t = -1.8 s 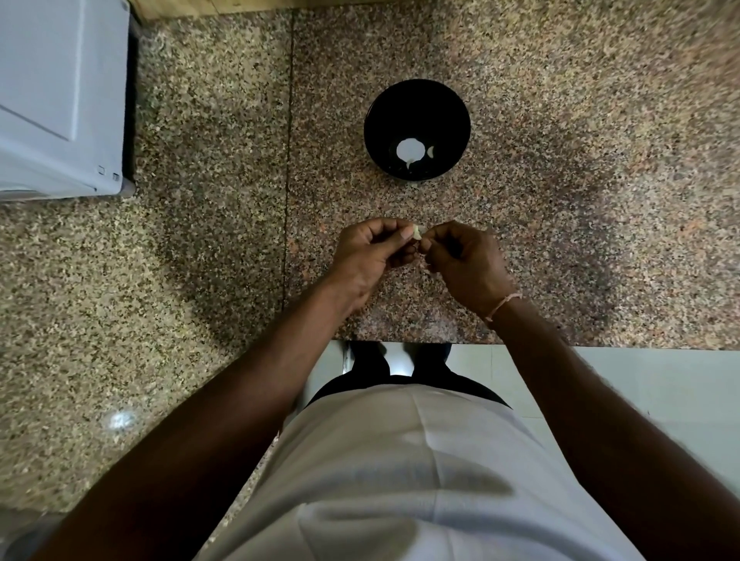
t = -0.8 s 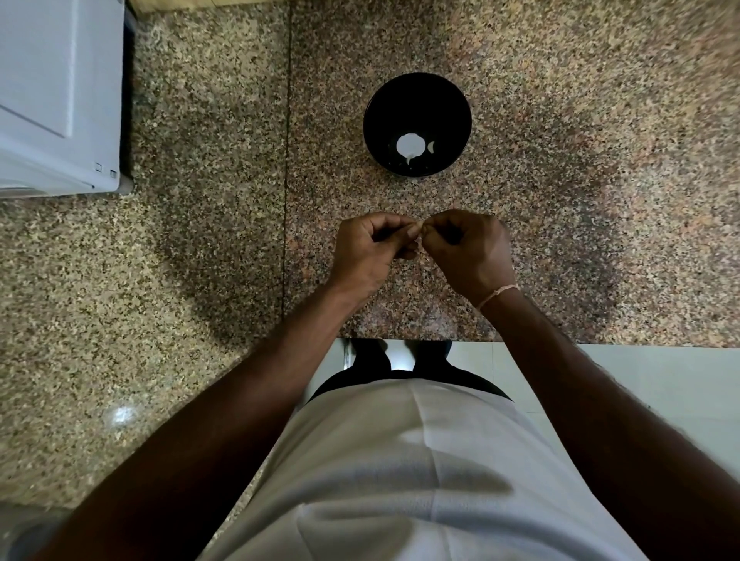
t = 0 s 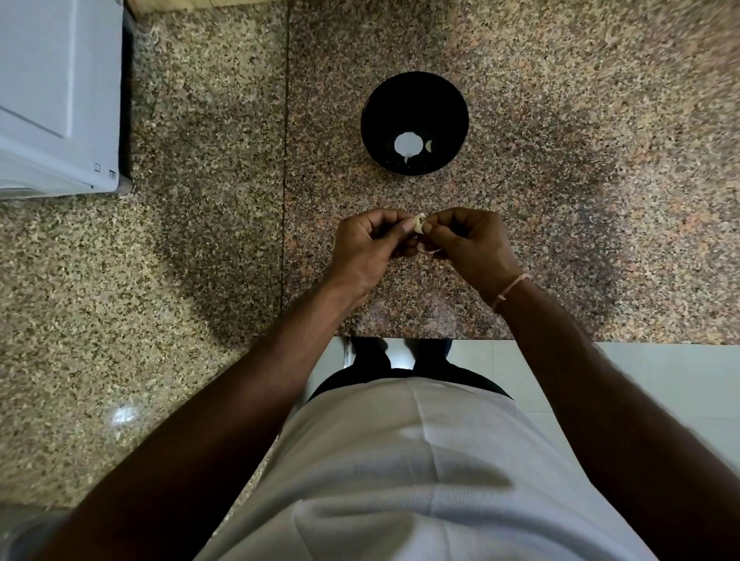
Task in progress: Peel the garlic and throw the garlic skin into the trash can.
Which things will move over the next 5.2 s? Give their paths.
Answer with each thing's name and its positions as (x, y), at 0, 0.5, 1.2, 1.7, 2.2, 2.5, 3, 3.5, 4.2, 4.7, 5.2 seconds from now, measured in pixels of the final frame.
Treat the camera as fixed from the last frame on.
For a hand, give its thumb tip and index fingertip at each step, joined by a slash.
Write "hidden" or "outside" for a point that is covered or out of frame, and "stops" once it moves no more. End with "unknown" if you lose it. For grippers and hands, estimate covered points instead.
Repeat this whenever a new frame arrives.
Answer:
small garlic clove: (419, 223) (415, 225) (416, 224) (415, 224) (418, 233) (417, 234) (418, 233) (416, 237) (402, 234) (412, 244) (411, 248)
left hand: (408, 229)/(411, 223) (408, 227)/(411, 224) (411, 226)/(412, 223) (409, 226)/(410, 222) (410, 234)/(411, 228) (408, 237)/(411, 230) (413, 240)/(417, 233) (410, 244)/(416, 237) (397, 241)/(400, 233) (407, 251)/(409, 241) (407, 254)/(409, 245)
right hand: (426, 228)/(425, 233) (423, 228)/(425, 233) (422, 227)/(423, 232) (420, 227)/(421, 231) (421, 233)/(423, 243) (422, 236)/(424, 248) (425, 239)/(432, 248) (434, 238)/(431, 248) (442, 242)/(437, 260) (434, 246)/(433, 250) (419, 250)/(418, 239)

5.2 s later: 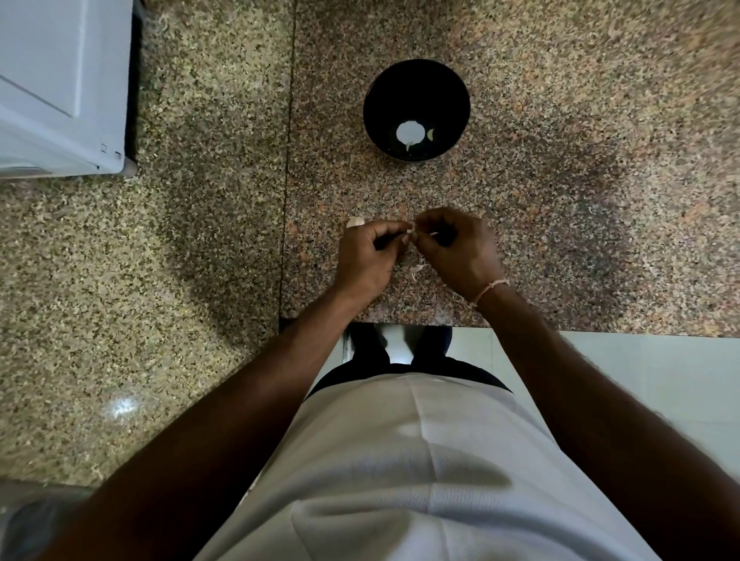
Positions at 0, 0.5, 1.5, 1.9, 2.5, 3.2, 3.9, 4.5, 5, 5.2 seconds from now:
small garlic clove: (410, 232) (412, 231) (405, 219) (393, 216) (404, 218) (414, 221) (419, 227) (408, 234) (402, 236) (397, 237)
left hand: (406, 239)/(408, 230) (410, 237)/(410, 225) (401, 228)/(401, 220) (392, 225)/(396, 219) (399, 226)/(403, 223) (409, 226)/(412, 226) (410, 235)/(415, 229) (402, 249)/(404, 235) (395, 250)/(398, 237) (393, 251)/(394, 238)
right hand: (418, 234)/(418, 223) (416, 232)/(415, 229) (428, 218)/(425, 225) (433, 225)/(430, 232) (417, 226)/(417, 221) (429, 220)/(432, 232) (436, 213)/(433, 222) (426, 238)/(435, 237) (434, 228)/(430, 230) (436, 233)/(427, 224)

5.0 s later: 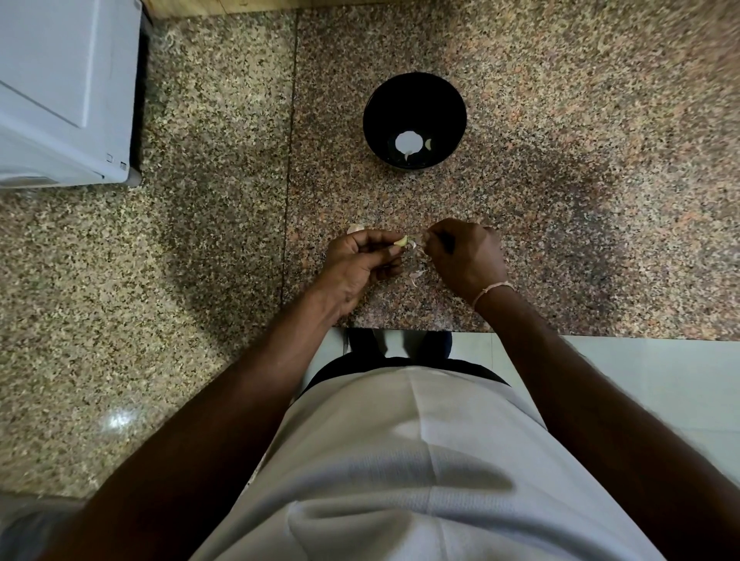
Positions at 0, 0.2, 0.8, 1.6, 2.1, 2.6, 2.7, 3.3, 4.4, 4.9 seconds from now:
small garlic clove: (401, 242) (397, 243) (392, 237) (394, 221) stops
bunch of papery garlic skin: (417, 273) (417, 273) (417, 273) (417, 273) (417, 273) (421, 274) (422, 275) (426, 277) (407, 270) (447, 244)
left hand: (395, 256)/(397, 243) (393, 257)/(393, 244) (387, 252)/(388, 240) (357, 263)/(359, 260) (381, 262)/(378, 255) (375, 270)/(380, 268) (376, 275)/(378, 271) (402, 276)/(404, 260) (396, 282)/(393, 268) (401, 289)/(393, 277)
right hand: (433, 234)/(429, 236) (435, 238)/(427, 230) (411, 243)/(402, 220) (416, 215)/(408, 219) (439, 242)/(426, 241) (399, 248)/(385, 243) (400, 257)/(388, 255) (441, 263)/(423, 257) (414, 275)/(411, 269) (446, 243)/(445, 236)

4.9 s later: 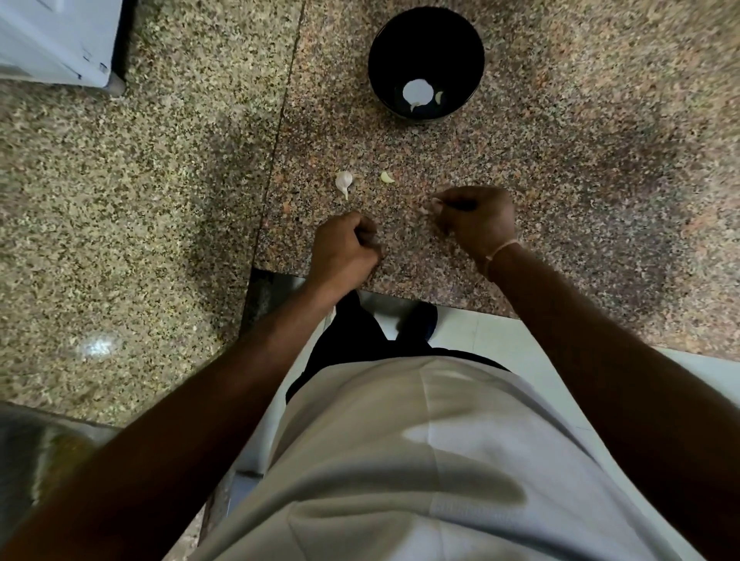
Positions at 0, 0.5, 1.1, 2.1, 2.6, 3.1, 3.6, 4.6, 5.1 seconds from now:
bunch of papery garlic skin: (436, 206) (453, 212) (459, 207) (437, 215) (377, 286) (271, 529) outside (304, 527) (301, 535)
left hand: (382, 248)/(375, 235) (387, 232)/(395, 231) (422, 217)/(424, 201) (379, 221)/(382, 226) (356, 299)/(361, 301) (273, 557)/(273, 558) outside (307, 541)/(315, 535) (301, 541)/(307, 534)
right hand: (437, 207)/(438, 200) (451, 221)/(454, 213) (455, 217)/(458, 208) (431, 227)/(434, 222) (380, 297)/(376, 292) (279, 546)/(268, 549) outside (300, 526)/(300, 535) (295, 535)/(291, 544)

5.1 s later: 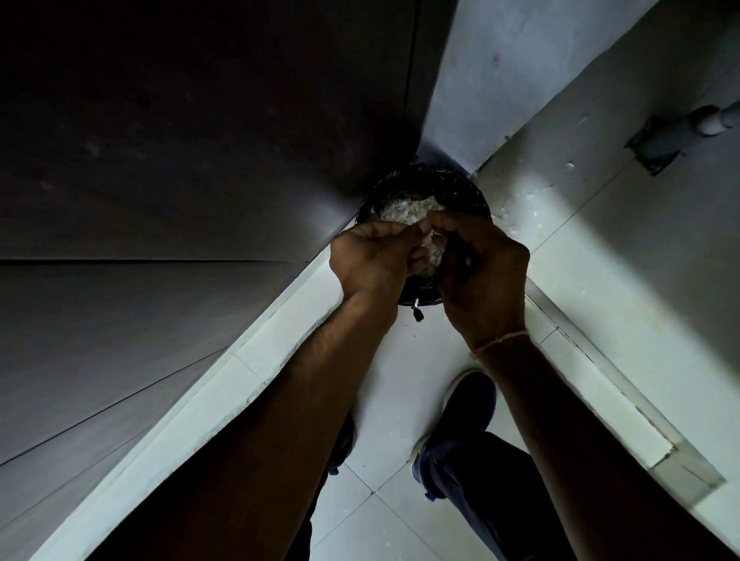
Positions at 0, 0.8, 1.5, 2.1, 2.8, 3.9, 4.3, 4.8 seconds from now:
left hand: (417, 223)/(416, 237) (421, 246)/(419, 239) (525, 469)/(666, 394) unknown
right hand: (456, 232)/(442, 211) (452, 238)/(441, 220) outside unknown

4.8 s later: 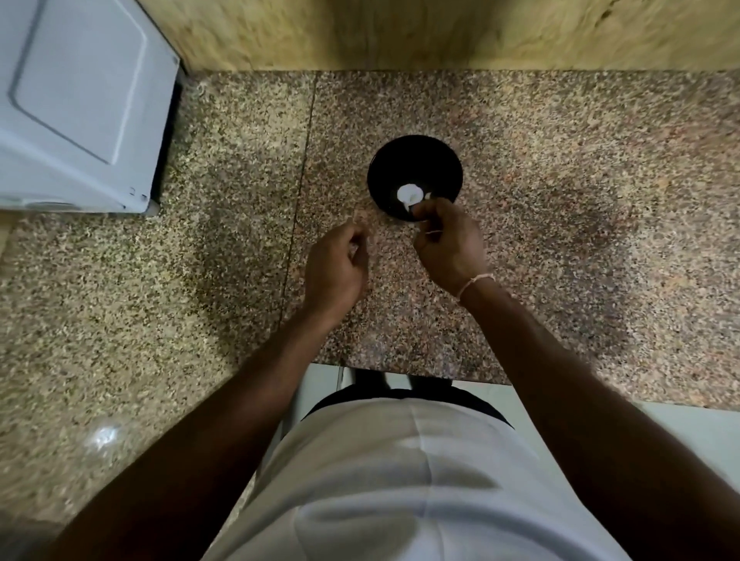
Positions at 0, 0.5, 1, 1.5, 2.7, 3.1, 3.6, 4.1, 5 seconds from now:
unpeeled garlic clove with a long tip: hidden (350, 274) (393, 217) (496, 104) (550, 45) (572, 47) (552, 95) (454, 164) (364, 281)
left hand: (361, 245)/(361, 240) (341, 282)/(343, 276) (379, 219)/(385, 214) (484, 106)/(487, 101) (531, 59)/(523, 38) (558, 55)/(551, 36) (537, 100)/(524, 87) (440, 169)/(438, 156) (370, 285)/(362, 282)
right hand: (422, 236)/(413, 219) (350, 274)/(352, 273) (394, 230)/(406, 211) (507, 129)/(523, 95) (568, 54)/(568, 54) (582, 57)/(589, 61) (560, 114)/(563, 120) (502, 168)/(488, 176) (421, 300)/(417, 294)

